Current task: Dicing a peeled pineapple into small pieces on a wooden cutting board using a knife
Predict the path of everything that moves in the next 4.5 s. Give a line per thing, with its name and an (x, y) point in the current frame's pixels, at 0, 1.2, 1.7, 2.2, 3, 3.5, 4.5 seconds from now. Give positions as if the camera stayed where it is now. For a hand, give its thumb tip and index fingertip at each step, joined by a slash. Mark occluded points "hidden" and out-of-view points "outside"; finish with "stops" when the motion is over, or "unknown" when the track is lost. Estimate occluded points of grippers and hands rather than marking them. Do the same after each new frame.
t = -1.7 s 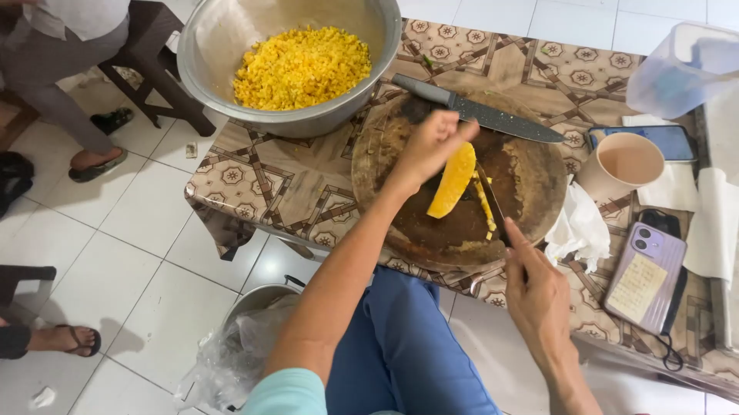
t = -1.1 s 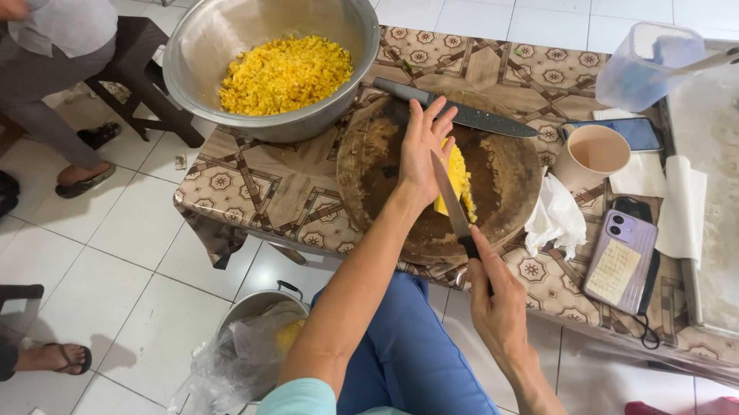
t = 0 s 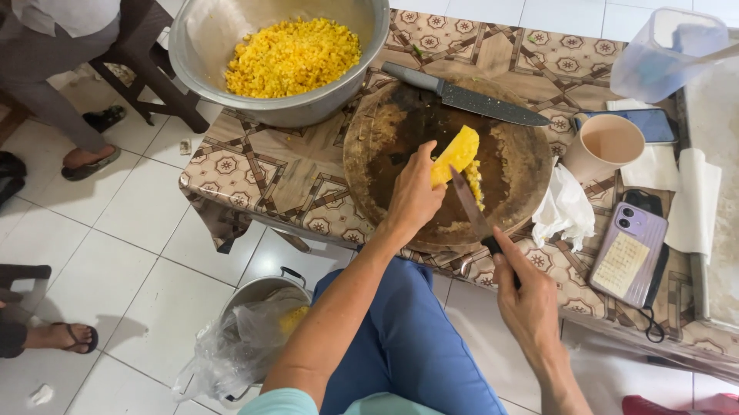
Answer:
small black-handled knife: (473, 210) (475, 197) (436, 187) (431, 184) (438, 206) (442, 199) (446, 227)
peeled pineapple wedge: (455, 158) (419, 168) (426, 164) (427, 164) (425, 165) (412, 185) (402, 185)
left hand: (443, 188)/(432, 141) (397, 177)/(405, 176) (406, 179)/(413, 160) (407, 184)/(411, 155) (404, 182)/(409, 162) (407, 197)/(411, 186) (401, 190)/(411, 183)
right hand: (501, 262)/(497, 229) (499, 241)/(496, 210) (468, 224)/(450, 198) (461, 216)/(444, 192) (468, 246)/(450, 214) (470, 244)/(457, 209) (470, 278)/(464, 239)

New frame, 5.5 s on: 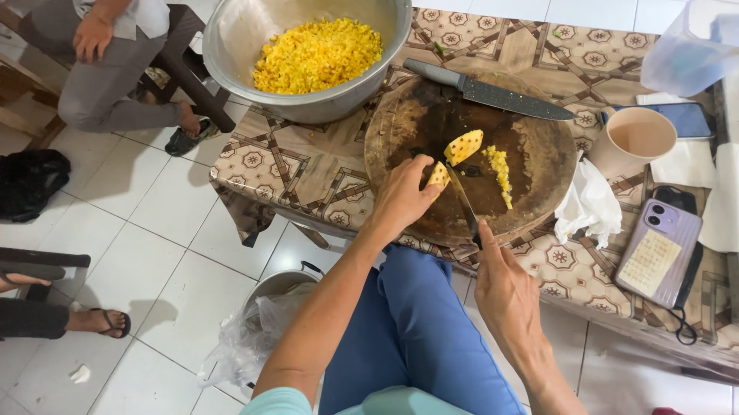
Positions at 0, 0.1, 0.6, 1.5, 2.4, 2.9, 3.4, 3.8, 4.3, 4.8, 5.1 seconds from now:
small black-handled knife: (465, 207) (464, 206) (472, 208) (469, 213) (465, 196) (458, 189) (455, 185) (453, 202) (454, 187) (448, 186) (446, 188)
peeled pineapple wedge: (438, 178) (438, 180) (445, 180) (444, 182) (445, 178) (447, 179) (449, 179) (452, 177) (446, 175) (453, 175) (454, 173)
left hand: (440, 187)/(430, 162) (439, 185)/(431, 157) (461, 202)/(444, 166) (438, 197)/(448, 169) (430, 187)/(442, 169) (435, 186)/(441, 173) (438, 188)/(443, 177) (436, 186)/(441, 176) (431, 189)/(437, 177) (435, 193)/(439, 180) (435, 193)/(438, 180)
right hand: (485, 257)/(485, 220) (484, 257)/(483, 219) (489, 253)/(487, 219) (487, 257)/(482, 224) (489, 242)/(477, 208) (485, 233)/(474, 198) (476, 227)/(467, 193) (475, 239)/(464, 206) (483, 236)/(473, 200) (468, 225)/(462, 197) (470, 231)/(460, 196)

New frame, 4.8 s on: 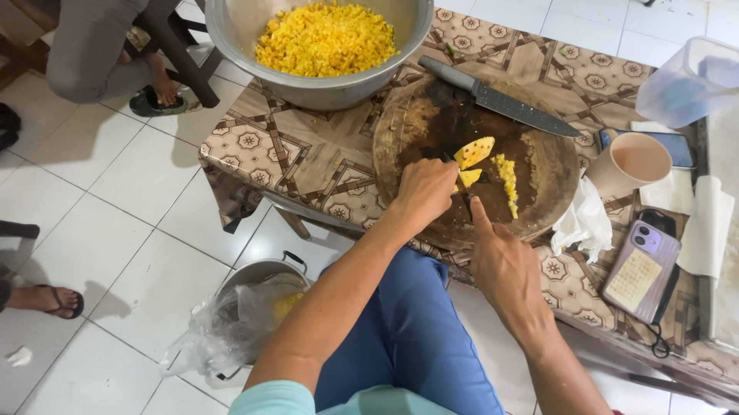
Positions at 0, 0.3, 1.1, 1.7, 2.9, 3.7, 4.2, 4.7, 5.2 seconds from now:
small black-handled knife: (464, 193) (463, 194) (470, 217) (464, 200) (466, 199) (468, 185) (459, 196) (455, 205) (463, 208)
left hand: (442, 196)/(448, 184) (442, 197)/(447, 184) (435, 195)/(440, 182) (438, 199)/(444, 185) (433, 195)/(438, 182) (427, 202)/(440, 174) (433, 197)/(442, 180) (432, 201)/(439, 180) (428, 198)/(436, 180)
right hand: (482, 234)/(476, 205) (484, 239)/(475, 203) (485, 254)/(483, 218) (491, 238)/(484, 205) (488, 237)/(482, 209) (496, 230)/(489, 204) (481, 228)/(475, 205) (472, 253)/(466, 215) (481, 248)/(476, 219)

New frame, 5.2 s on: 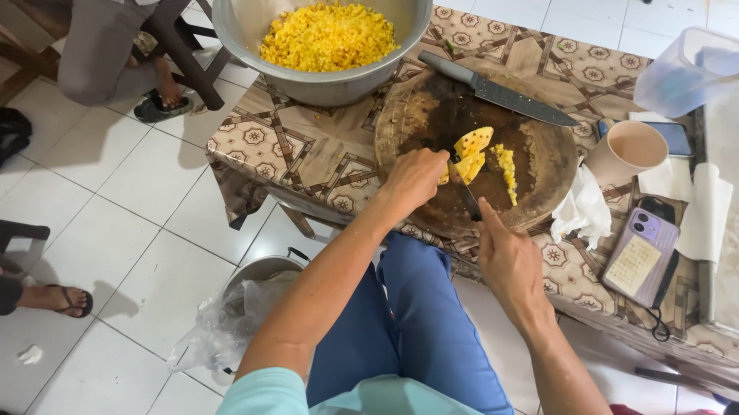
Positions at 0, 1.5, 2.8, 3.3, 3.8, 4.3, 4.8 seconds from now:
small black-handled knife: (464, 193) (457, 190) (456, 196) (452, 184) stops
right hand: (482, 230)/(477, 204) (472, 220)/(466, 194) (467, 226)/(463, 203) (476, 221)/(469, 197) (461, 222)/(458, 195) (474, 221)/(468, 194) (468, 214)/(467, 191)

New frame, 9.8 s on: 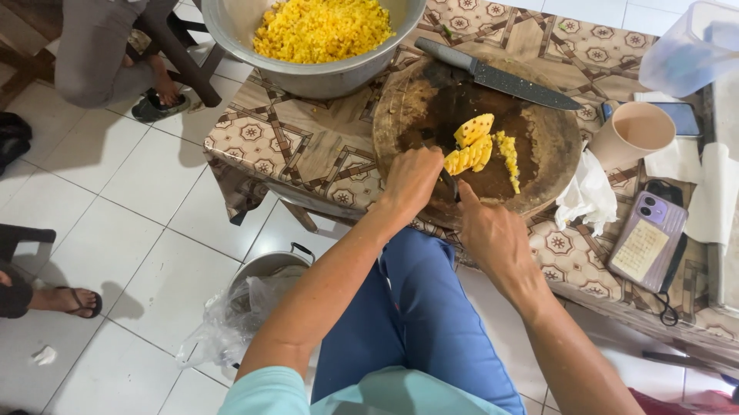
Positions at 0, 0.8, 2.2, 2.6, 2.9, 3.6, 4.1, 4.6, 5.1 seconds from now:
small black-handled knife: (449, 182) (460, 181) (448, 186) (452, 178) (455, 175) (459, 183) (458, 187) (464, 187) (457, 187)
left hand: (426, 171)/(431, 164) (430, 174)/(436, 166) (426, 176)/(434, 162) (419, 181)/(434, 174) (427, 176)/(431, 176) (433, 179)/(440, 177) (435, 178)/(441, 176) (444, 171)/(441, 176) (437, 172)/(440, 175)
right hand: (466, 208)/(461, 189) (479, 217)/(474, 185) (459, 222)/(467, 192) (465, 212)/(464, 187) (473, 213)/(473, 187) (477, 218)/(477, 195) (467, 217)/(468, 190) (484, 224)/(480, 200) (471, 217)/(469, 197)

